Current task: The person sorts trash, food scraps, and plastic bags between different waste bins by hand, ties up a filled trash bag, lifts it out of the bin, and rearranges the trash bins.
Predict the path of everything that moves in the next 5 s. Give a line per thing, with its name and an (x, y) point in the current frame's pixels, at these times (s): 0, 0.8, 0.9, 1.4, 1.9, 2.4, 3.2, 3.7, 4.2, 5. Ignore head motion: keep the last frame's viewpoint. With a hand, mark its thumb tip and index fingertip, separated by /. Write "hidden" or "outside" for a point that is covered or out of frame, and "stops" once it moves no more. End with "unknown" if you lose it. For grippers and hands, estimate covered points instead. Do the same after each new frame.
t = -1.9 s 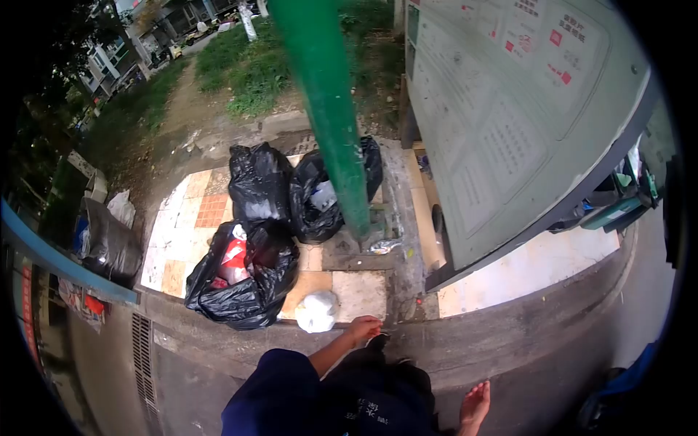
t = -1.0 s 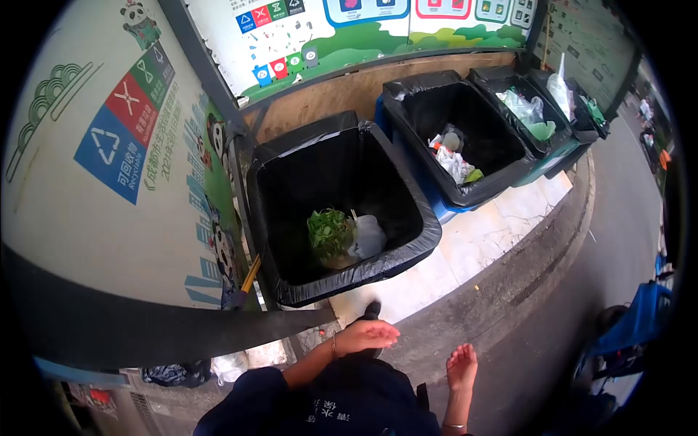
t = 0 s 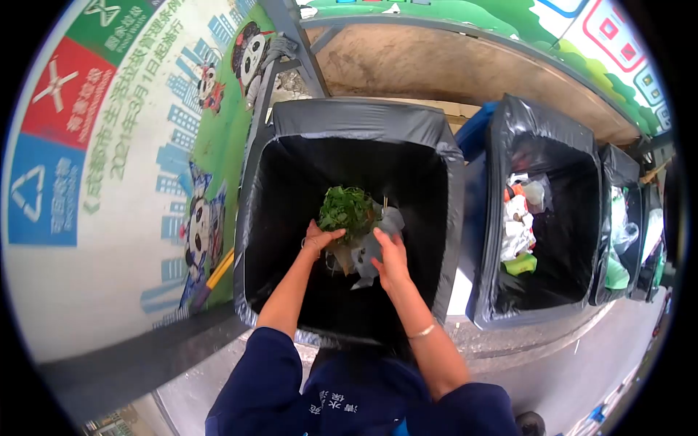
leafy greens with clear plastic container: (346, 211) (345, 252) (345, 257) (352, 224) (336, 221) (333, 220) (505, 208) (637, 236) (668, 239) (620, 232)
small white plastic bag: (376, 240) (370, 259) (370, 263) (376, 240) (370, 229) (382, 219) (592, 195) (647, 249) hidden (627, 250)
left hand: (344, 230)/(311, 219) (362, 236)/(347, 221) (361, 240)/(347, 226) (353, 236)/(345, 234) (341, 242)/(342, 241) (340, 234)/(348, 229) (641, 169)/(629, 166) (663, 238)/(656, 237) unknown
right hand: (377, 233)/(392, 237) (368, 250)/(373, 255) (374, 259)/(377, 261) (364, 259)/(363, 255) (353, 247)/(352, 245) (369, 244)/(365, 246) (658, 226)/(645, 209) unknown

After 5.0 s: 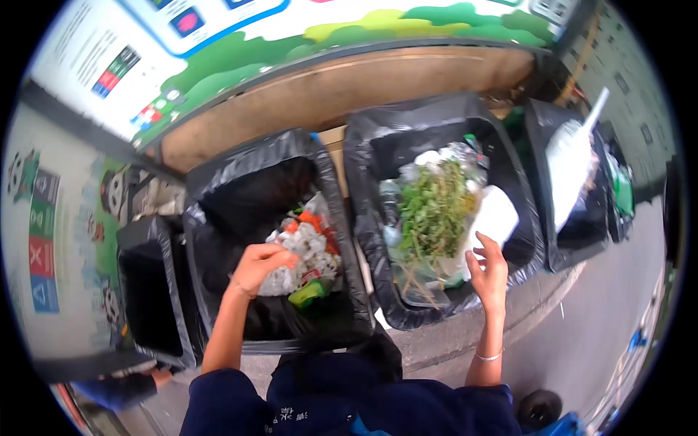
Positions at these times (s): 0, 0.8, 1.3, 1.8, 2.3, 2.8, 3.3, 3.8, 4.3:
clear pouch of orange food scraps: (200, 295) (200, 295) (211, 291) (213, 294) (201, 294) (179, 300) (106, 285) (344, 272) (278, 279)
left hand: (288, 257)/(295, 256) (179, 300)/(177, 301) (211, 288)/(207, 284) (211, 302)/(212, 303) (194, 302)/(194, 304) (166, 304)/(167, 307) (93, 278)/(96, 277) (236, 188)/(256, 149) (138, 269)/(137, 253)
right hand: (471, 255)/(480, 234) (129, 288)/(129, 270) (164, 282)/(159, 281) (163, 280)/(158, 279) (161, 280)/(155, 277) (156, 279)/(150, 276) (201, 324)/(191, 317) (270, 362)/(263, 353) (213, 349)/(206, 328)

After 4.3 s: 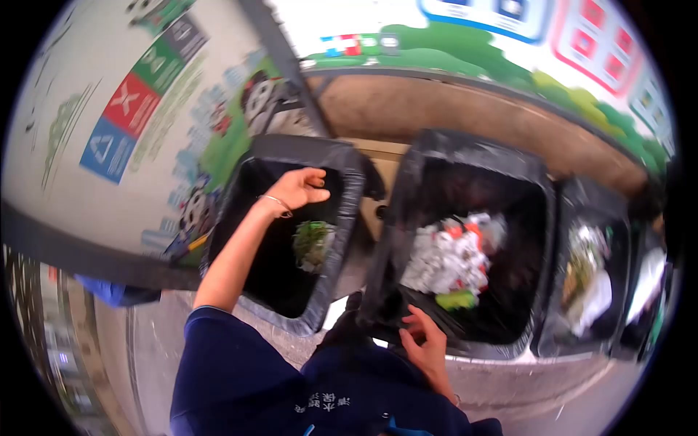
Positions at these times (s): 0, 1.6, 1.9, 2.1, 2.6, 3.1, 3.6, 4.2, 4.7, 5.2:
white bag with greens and chopsticks: (313, 244) hidden hidden (314, 257) (322, 267) (340, 261) (295, 242) (507, 168) (586, 278) (586, 278)

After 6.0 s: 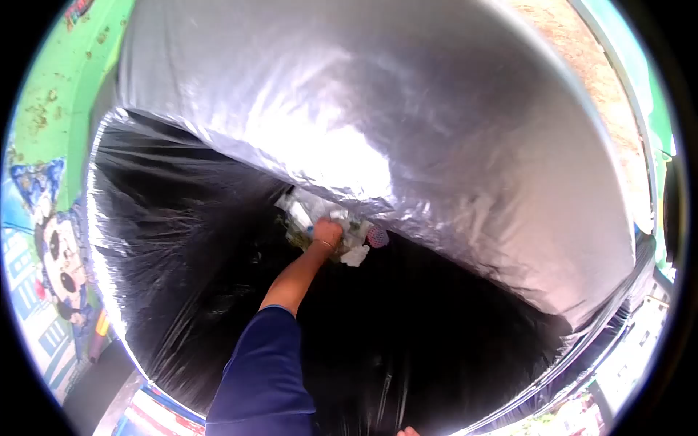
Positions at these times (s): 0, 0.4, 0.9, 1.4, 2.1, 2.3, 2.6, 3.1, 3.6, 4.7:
crumpled translucent white plastic bag: (327, 218) (327, 234) (297, 272) hidden (597, 364) (588, 358) stops
orange bag with crumpled tissues: (520, 308) (520, 308) (520, 308) (520, 308) (520, 308) (520, 308) (520, 308) (520, 308) (499, 286) (502, 320)
left hand: (334, 230)/(334, 230) (313, 261)/(306, 251) (266, 314)/(271, 303) unknown
right hand: outside outside outside outside outside outside/(543, 430) (566, 423)/(578, 411) (602, 366)/(594, 345) (554, 267)/(545, 263) (533, 307)/(519, 302)

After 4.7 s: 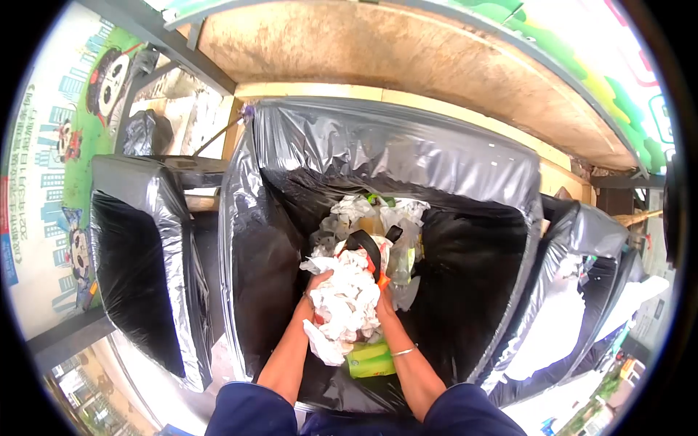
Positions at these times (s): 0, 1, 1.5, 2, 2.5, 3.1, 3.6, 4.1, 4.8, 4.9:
orange bag with crumpled tissues: (349, 292) (600, 381) (540, 329) (515, 308) (548, 330) stops
white cable: hidden (662, 272) (595, 264) (571, 247) (593, 267) (600, 276) (602, 269) hidden (505, 388) (505, 388)
bubble wrap and white foam packaging: (630, 303) (630, 303) (630, 303) (630, 303) (630, 303) (630, 303) (630, 303) (630, 303) (615, 324) (616, 321)
right hand: (372, 271)/(365, 271) (623, 367)/(618, 351) (565, 331)/(560, 326) (529, 302)/(531, 302) (565, 336)/(567, 324) (606, 355)/(607, 349) (591, 369)/(590, 364) (594, 366)/(594, 360) (608, 335)/(610, 331) (610, 328)/(612, 324)

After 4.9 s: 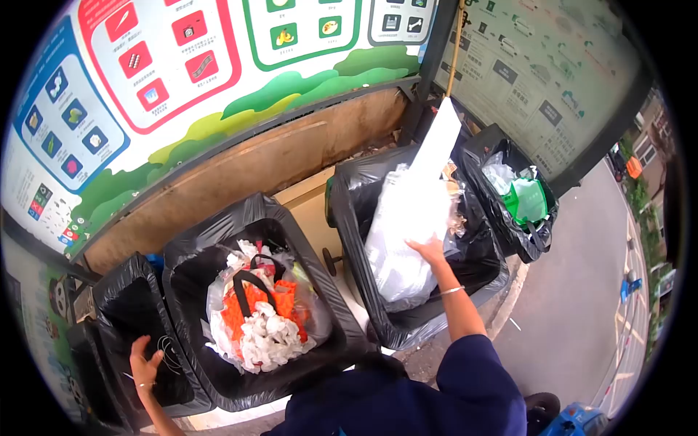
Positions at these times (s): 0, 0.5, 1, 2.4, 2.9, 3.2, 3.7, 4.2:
bubble wrap and white foam packaging: (409, 227) (450, 225) (282, 238) (278, 299) (269, 296) (264, 300) stops
clear and black trash bags: hidden (394, 260) (394, 260) (394, 260) (394, 260) (394, 260) (397, 283) (393, 282)
left hand: (161, 356)/(147, 339) (229, 350)/(212, 330) (254, 371)/(163, 249) (285, 309)/(273, 283) (290, 345)/(272, 318) (304, 358)/(284, 328) stops
right hand: (408, 241)/(430, 230) (470, 241)/(473, 235) (336, 285)/(340, 267) (285, 312)/(299, 305) (283, 348)/(289, 334) (406, 238)/(412, 223) (403, 307)/(386, 291) (392, 293)/(387, 289)

